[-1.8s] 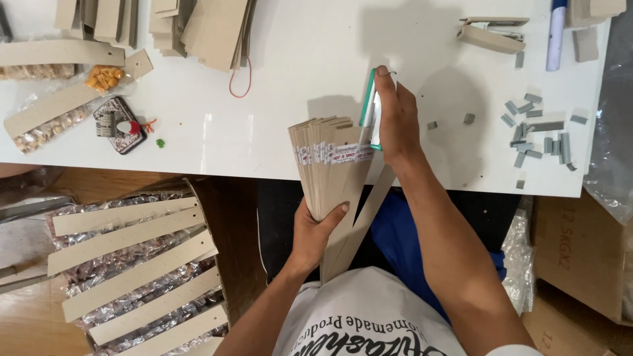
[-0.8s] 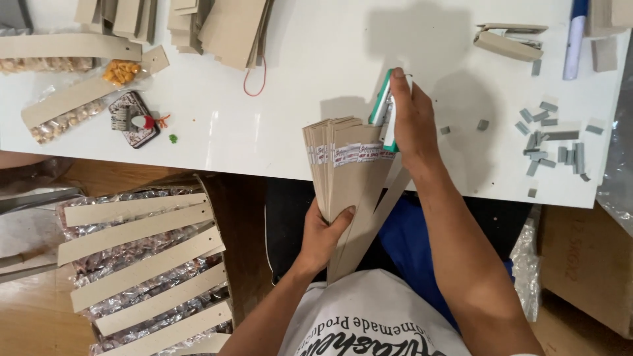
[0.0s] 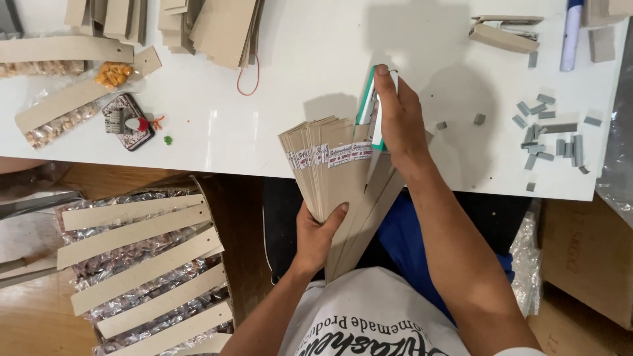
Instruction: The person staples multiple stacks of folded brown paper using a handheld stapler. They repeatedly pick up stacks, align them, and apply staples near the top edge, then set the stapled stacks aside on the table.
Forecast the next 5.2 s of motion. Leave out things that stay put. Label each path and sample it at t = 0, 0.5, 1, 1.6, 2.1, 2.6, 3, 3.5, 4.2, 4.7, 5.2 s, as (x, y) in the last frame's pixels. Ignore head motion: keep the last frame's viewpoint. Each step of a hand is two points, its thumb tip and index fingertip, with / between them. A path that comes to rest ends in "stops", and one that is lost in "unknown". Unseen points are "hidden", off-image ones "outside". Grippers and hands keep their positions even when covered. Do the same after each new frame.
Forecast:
green and white stapler: (375, 107) (377, 106) (377, 108) (397, 92) (363, 174) (429, 196) (442, 203) (450, 218) (462, 212) (458, 216) (440, 232)
large fan of labelled brown paper strips: (330, 180) (330, 180) (335, 181) (317, 173) (322, 164) stops
left hand: (346, 202)/(335, 184) (341, 207)/(333, 190) (337, 208)/(337, 190) (327, 194)/(312, 175) (350, 184)/(359, 164) (403, 178)/(401, 211) (427, 151)/(429, 145) (429, 118)/(440, 127) (421, 301)/(428, 301) (407, 329)/(412, 330) (443, 254)/(446, 244)
right hand: (380, 69)/(385, 80) (382, 69)/(373, 95) (381, 66)/(400, 105) (417, 62)/(403, 81) (360, 166)/(366, 125) (495, 155)/(513, 160) (455, 217)/(442, 205) (458, 243)/(453, 210) (477, 237)/(466, 206) (476, 242)/(463, 209) (461, 251)/(467, 243)

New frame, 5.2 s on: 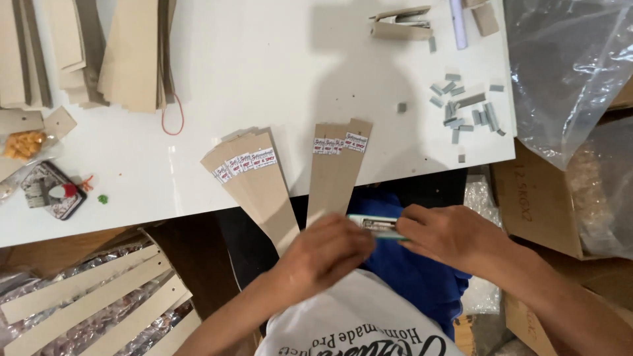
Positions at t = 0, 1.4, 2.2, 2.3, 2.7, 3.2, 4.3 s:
green and white stapler: (384, 227) (390, 237) (386, 236) (391, 234) (413, 235) (405, 229) (402, 233)
left hand: (371, 257)/(372, 246) (370, 250)/(372, 241) (364, 203)/(375, 189) (385, 162)/(393, 153) (395, 119)/(407, 116) (412, 136)/(421, 130) (399, 243)/(399, 238)
right hand: (406, 240)/(409, 232) (405, 237)/(406, 247) (415, 229)/(411, 245) (418, 229)/(415, 243) (441, 238)/(444, 247) (437, 225)/(436, 239) (428, 229)/(433, 249)

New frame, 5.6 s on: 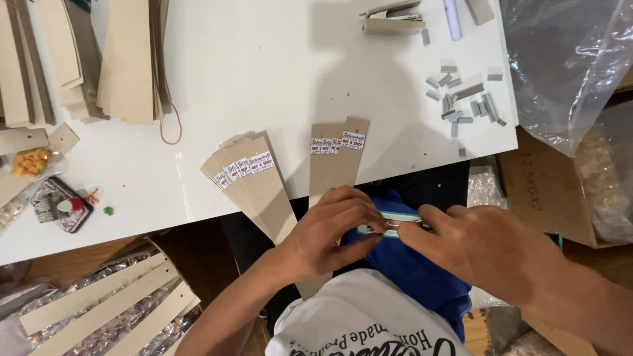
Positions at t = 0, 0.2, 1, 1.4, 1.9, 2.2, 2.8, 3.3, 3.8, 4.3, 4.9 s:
green and white stapler: (398, 224) (399, 225) (399, 227) (398, 227) (398, 225) (400, 228) (405, 235) (432, 239) (433, 243) (425, 238) (417, 235)
left hand: (382, 236)/(381, 230) (385, 236)/(387, 227) (386, 235)/(386, 228) (386, 237)/(388, 228) (384, 235)/(396, 222) (386, 236)/(387, 225) (393, 242)/(389, 233) (452, 178)/(456, 173) (461, 157)/(475, 151) (452, 157)/(448, 157) (385, 351)/(394, 350)
right hand: (454, 227)/(432, 236) (453, 225)/(432, 237) (448, 231)/(429, 238) (450, 227)/(429, 238) (449, 227)/(431, 240) (446, 228)/(432, 241) (433, 235)/(421, 240) (451, 255)/(462, 252) (450, 256)/(462, 255) (447, 255)/(459, 250) (438, 252)/(449, 244)

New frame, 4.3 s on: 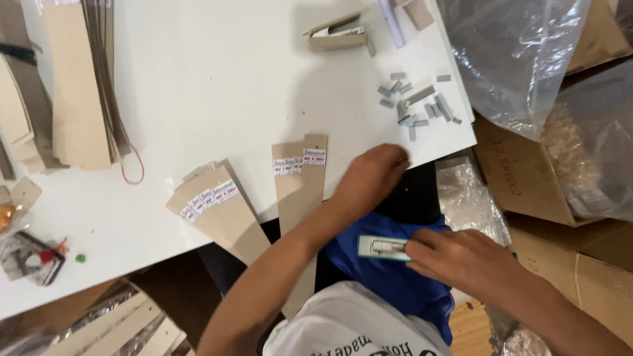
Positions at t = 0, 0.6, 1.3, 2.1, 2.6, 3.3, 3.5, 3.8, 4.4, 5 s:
green and white stapler: (391, 248) (381, 247) (373, 269) (365, 264) (356, 262) (325, 253) (319, 238) (296, 189) (220, 150) (210, 165)
large fan of labelled brown paper strips: (228, 222) (228, 222) (228, 222) (228, 222) (228, 222) (228, 222) (228, 222) (229, 229) (232, 231) (238, 233)
left hand: (406, 164)/(404, 164) outside (360, 284)/(357, 274) (354, 282)/(347, 263) (338, 281)/(331, 270) (318, 301)/(316, 297) (299, 311)/(298, 313) (234, 255)/(184, 257) (236, 258)/(227, 237) (247, 256)/(235, 239)
right hand: (413, 263)/(423, 257) (403, 261)/(411, 253) (385, 276)/(400, 273) (380, 266)/(391, 272) (371, 258)/(380, 268) (338, 259)/(340, 264) (318, 222)/(306, 233) (292, 178)/(283, 172) (201, 135)/(215, 134) (188, 140)/(209, 153)

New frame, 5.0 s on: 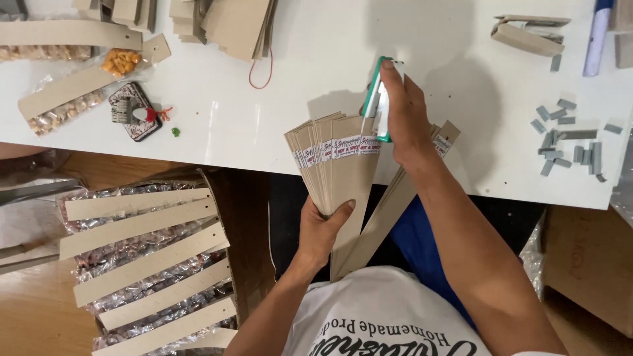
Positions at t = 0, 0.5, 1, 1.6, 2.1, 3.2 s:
green and white stapler: (380, 99) (383, 99) (378, 103) (372, 100) (364, 101) (372, 101)
right hand: (387, 64)/(378, 88) (386, 63)/(398, 100) (380, 64)/(395, 103) (373, 62)/(386, 103) (366, 65)/(376, 101) (373, 63)/(390, 103)

